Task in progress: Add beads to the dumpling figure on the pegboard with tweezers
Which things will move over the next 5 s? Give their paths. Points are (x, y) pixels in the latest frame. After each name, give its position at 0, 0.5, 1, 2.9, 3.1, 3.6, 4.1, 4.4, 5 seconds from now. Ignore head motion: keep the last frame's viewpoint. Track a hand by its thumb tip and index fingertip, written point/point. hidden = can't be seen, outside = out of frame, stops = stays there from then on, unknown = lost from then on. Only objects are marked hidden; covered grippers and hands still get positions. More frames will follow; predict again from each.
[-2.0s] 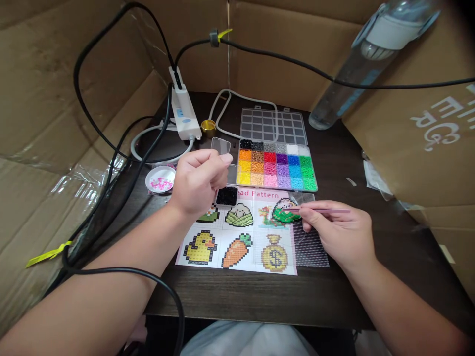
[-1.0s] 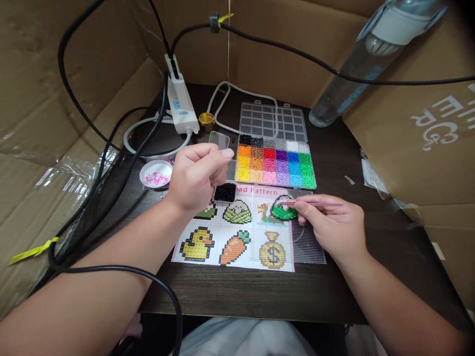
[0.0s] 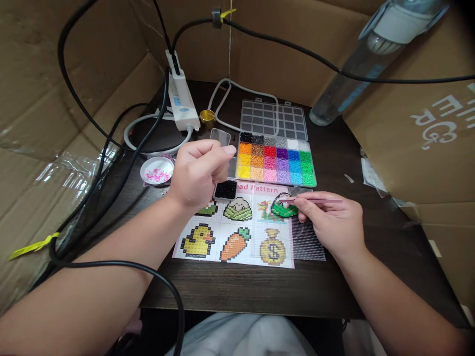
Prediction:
pink tweezers: (310, 201) (325, 191) (290, 165) (320, 200) (319, 202) (313, 202) stops
left hand: (238, 152)/(207, 171) (233, 150)/(202, 173) (229, 148)/(201, 172) (235, 151)/(204, 173) (237, 153)/(205, 173) stops
right hand: (293, 198)/(294, 198) (310, 188)/(310, 187) (272, 164)/(274, 165) (305, 197)/(302, 198) (298, 199)/(297, 200) (294, 199)/(294, 200) stops

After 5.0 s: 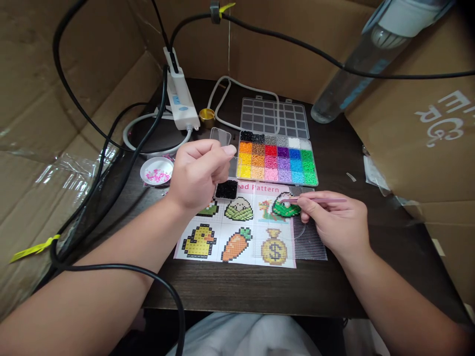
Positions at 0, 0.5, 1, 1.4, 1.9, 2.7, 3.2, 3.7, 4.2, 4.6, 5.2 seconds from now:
pink tweezers: (313, 200) (319, 199) (341, 186) (312, 154) (295, 171) (292, 174) (291, 174) (296, 170) (314, 172) (324, 207) (319, 208)
left hand: (238, 155)/(207, 173) (237, 153)/(205, 174) (235, 152)/(204, 174) (229, 147)/(201, 172) (231, 148)/(204, 174) (232, 148)/(203, 175) (233, 147)/(202, 174) (233, 149)/(202, 174) (232, 150)/(202, 174) (233, 151)/(204, 175) (236, 152)/(205, 175)
right hand: (295, 197)/(296, 196) (302, 196)/(303, 195) (333, 179)/(332, 178) (302, 158)/(303, 151) (280, 174)/(276, 171) (275, 175)/(272, 176) (275, 175)/(272, 176) (281, 172)/(280, 170) (300, 175)/(298, 171) (310, 207)/(309, 203) (305, 207)/(301, 206)

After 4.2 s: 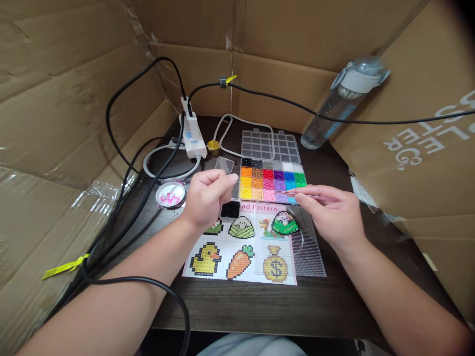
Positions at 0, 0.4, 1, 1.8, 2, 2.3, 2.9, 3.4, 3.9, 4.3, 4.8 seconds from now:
pink tweezers: (306, 194) (319, 225) stops
right hand: (294, 196)/(292, 193) (307, 225)/(305, 221) (302, 225)/(299, 223) stops

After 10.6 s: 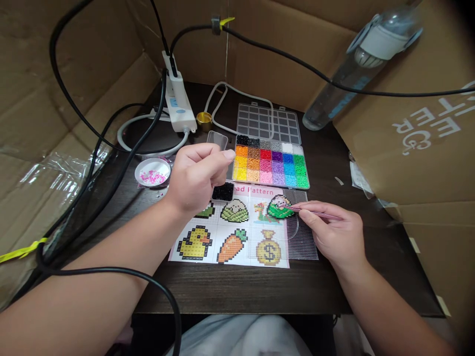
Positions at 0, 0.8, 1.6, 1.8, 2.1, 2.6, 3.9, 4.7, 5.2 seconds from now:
pink tweezers: (312, 210) (313, 210) (311, 210) (312, 210) (312, 210) (311, 211) (317, 210) (336, 192) (341, 190)
right hand: (300, 209)/(297, 208) (301, 211)/(300, 209) (298, 210)/(296, 209) (299, 210)/(298, 208) (298, 210)/(297, 209) (298, 210)/(295, 208) (303, 208)/(303, 204) (334, 189)/(333, 188) (336, 189)/(338, 184)

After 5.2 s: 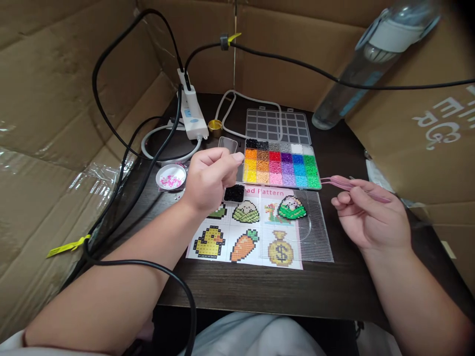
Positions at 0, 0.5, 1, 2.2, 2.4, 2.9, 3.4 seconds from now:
pink tweezers: (355, 189) (368, 185) (338, 165) (294, 179) (292, 180) (293, 180) (307, 174)
right hand: (350, 188)/(352, 182) (367, 186)/(378, 178) (325, 169)/(322, 164) (285, 180)/(278, 179) (284, 182)/(276, 181) (284, 179)/(275, 180) (299, 174)/(293, 171)

